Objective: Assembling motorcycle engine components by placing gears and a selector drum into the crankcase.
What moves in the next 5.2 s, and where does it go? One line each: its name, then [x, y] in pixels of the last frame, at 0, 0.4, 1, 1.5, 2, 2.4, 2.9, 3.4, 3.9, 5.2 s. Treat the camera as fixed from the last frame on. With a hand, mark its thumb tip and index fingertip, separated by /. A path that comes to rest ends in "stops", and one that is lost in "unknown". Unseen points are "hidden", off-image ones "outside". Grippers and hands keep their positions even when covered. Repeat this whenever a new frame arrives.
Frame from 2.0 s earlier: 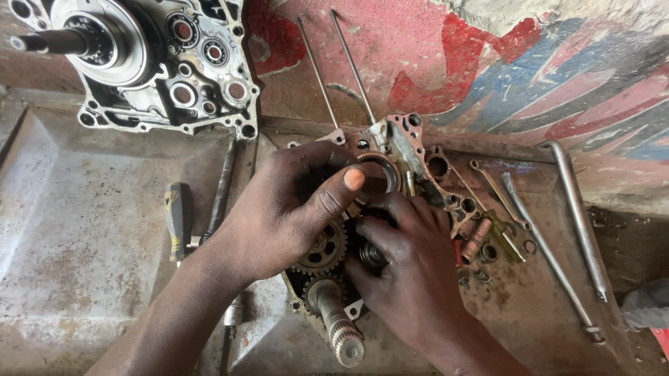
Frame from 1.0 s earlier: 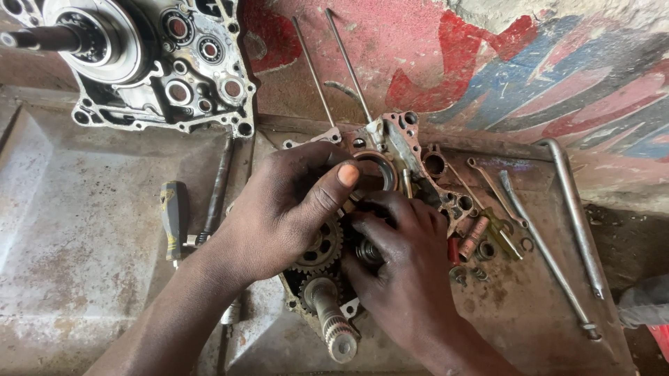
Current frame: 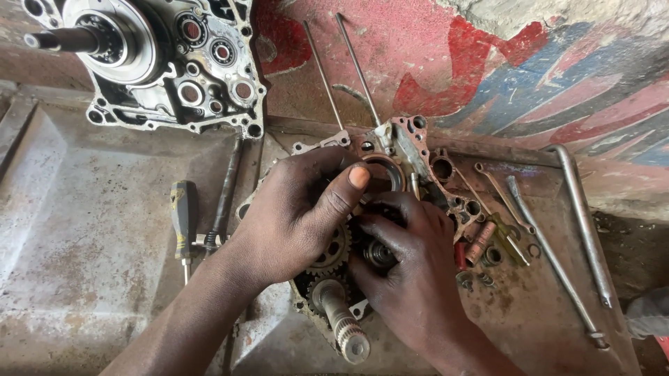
dark cylindrical selector drum: [379, 253] [380, 249] [382, 252] [381, 252] [383, 251] [385, 250] [370, 255] [367, 253] [365, 250] [379, 253]
left hand: [365, 170]/[377, 185] [362, 171]/[361, 195] [362, 171]/[360, 196] [360, 171]/[347, 203] [363, 169]/[344, 201] [363, 171]/[355, 202] [360, 172]/[361, 198] [362, 170]/[353, 199] [360, 177]/[339, 196] [363, 180]/[346, 200]
right hand: [350, 254]/[348, 226] [356, 261]/[396, 240] [378, 278]/[373, 229] [380, 277]/[376, 241] [371, 276]/[382, 242] [370, 274]/[392, 246] [352, 262]/[349, 205] [342, 251]/[344, 182] [332, 248]/[336, 183] [356, 262]/[347, 216]

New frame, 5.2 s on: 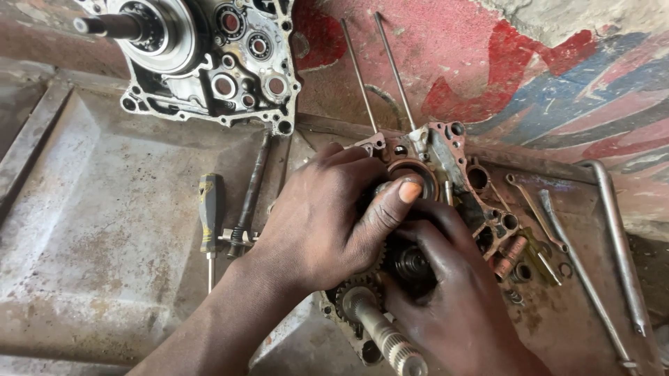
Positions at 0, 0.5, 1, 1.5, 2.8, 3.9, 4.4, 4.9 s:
left hand: [416, 190]/[385, 207] [411, 188]/[404, 198] [413, 191]/[389, 206] [415, 189]/[380, 211] [407, 185]/[397, 200] [409, 184]/[396, 203] [411, 186]/[402, 198] [409, 180]/[377, 211]
right hand: [386, 271]/[380, 223] [381, 252]/[380, 219] [381, 243]/[380, 228] [379, 255]/[376, 222] [397, 282]/[410, 237] [371, 255]/[376, 203] [371, 257]/[370, 216] [382, 259]/[378, 220]

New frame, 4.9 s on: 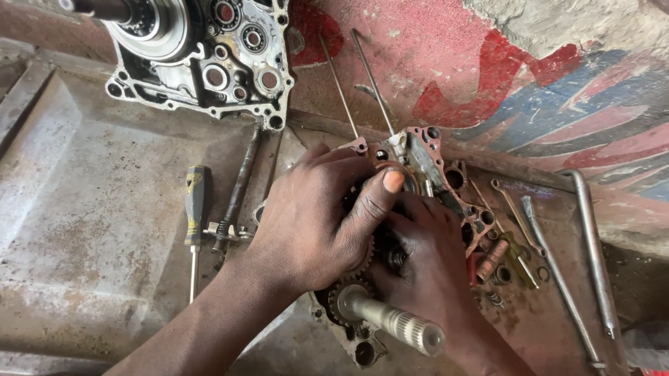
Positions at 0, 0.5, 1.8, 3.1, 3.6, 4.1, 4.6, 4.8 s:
left hand: [399, 178]/[366, 210] [401, 177]/[372, 205] [420, 207]/[410, 211] [424, 200]/[383, 224] [423, 197]/[374, 226] [423, 197]/[391, 224] [427, 196]/[413, 207] [423, 196]/[372, 226]
right hand: [368, 258]/[367, 219] [370, 266]/[365, 223] [375, 278]/[376, 238] [381, 281]/[404, 244] [381, 282]/[401, 238] [387, 285]/[390, 235] [382, 284]/[407, 252] [385, 283]/[392, 243]

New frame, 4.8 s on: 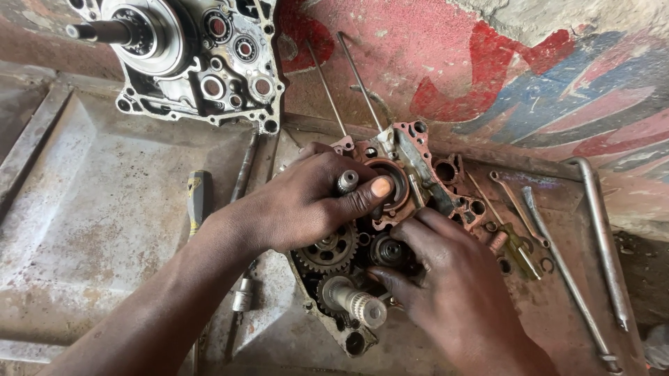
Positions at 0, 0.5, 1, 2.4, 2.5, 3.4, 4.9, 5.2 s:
left hand: [395, 186]/[352, 217] [393, 189]/[389, 193] [390, 187]/[388, 183] [395, 184]/[394, 195] [392, 183]/[395, 187] [395, 184]/[381, 203] [393, 189]/[396, 194] [390, 186]/[397, 190]
right hand: [373, 273]/[379, 234] [359, 258]/[369, 235] [360, 254]/[370, 240] [378, 280]/[383, 236] [374, 279]/[378, 232] [381, 280]/[381, 232] [361, 250]/[376, 202] [366, 265]/[401, 236]

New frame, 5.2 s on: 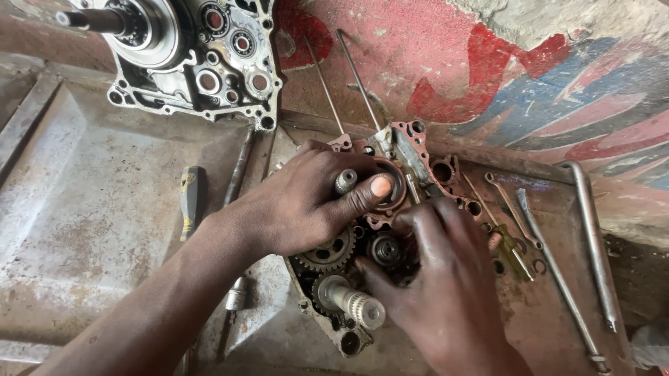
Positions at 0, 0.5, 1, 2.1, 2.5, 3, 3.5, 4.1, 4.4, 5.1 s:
left hand: [391, 184]/[396, 188] [387, 180]/[387, 196] [388, 185]/[387, 192] [387, 185]/[382, 190] [390, 184]/[393, 183] [392, 189]/[393, 197] [385, 217]/[391, 191] [379, 191]/[385, 185] [379, 192]/[387, 177] [359, 210]/[380, 187]
right hand: [363, 264]/[399, 235] [375, 274]/[389, 244] [384, 274]/[376, 239] [381, 257]/[385, 243] [382, 272]/[382, 236] [370, 273]/[370, 226] [372, 277]/[387, 234] [363, 266]/[360, 200] [359, 263]/[360, 231] [363, 266]/[396, 231]

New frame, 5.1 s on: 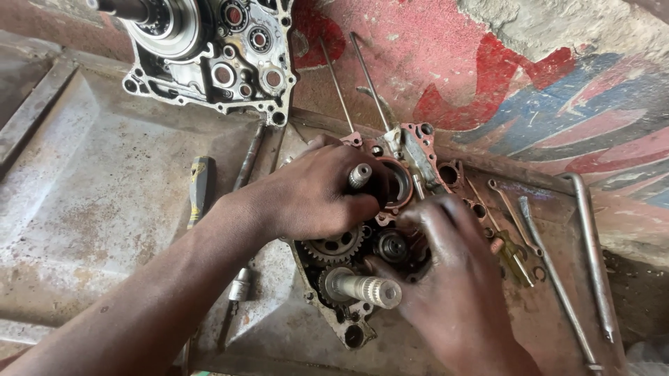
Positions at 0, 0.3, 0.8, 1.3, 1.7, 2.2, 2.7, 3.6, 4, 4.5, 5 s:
splined transmission shaft with gears: [360, 175] [360, 175] [358, 173] [355, 173] [356, 175] [358, 167] [361, 168] [360, 169] [361, 169] [363, 169] [365, 162]
curved steel shift fork: hidden hidden hidden hidden hidden [379, 199] hidden hidden hidden [378, 184] [378, 189]
left hand: [369, 205]/[389, 185] [370, 201]/[389, 194] [365, 197]/[386, 188] [369, 202]/[383, 208] [370, 201]/[401, 188] [389, 175]/[401, 157] [377, 165]/[397, 159] [378, 169]/[382, 176] [381, 170]/[395, 168] [385, 170]/[392, 170] [363, 154]/[378, 150]
right hand: [369, 262]/[403, 229] [371, 263]/[414, 250] [379, 269]/[397, 241] [391, 273]/[390, 245] [387, 279]/[395, 237] [365, 265]/[372, 196] [362, 265]/[362, 216] [360, 257]/[359, 204] [353, 249]/[363, 216] [359, 259]/[363, 206] [368, 261]/[370, 210]

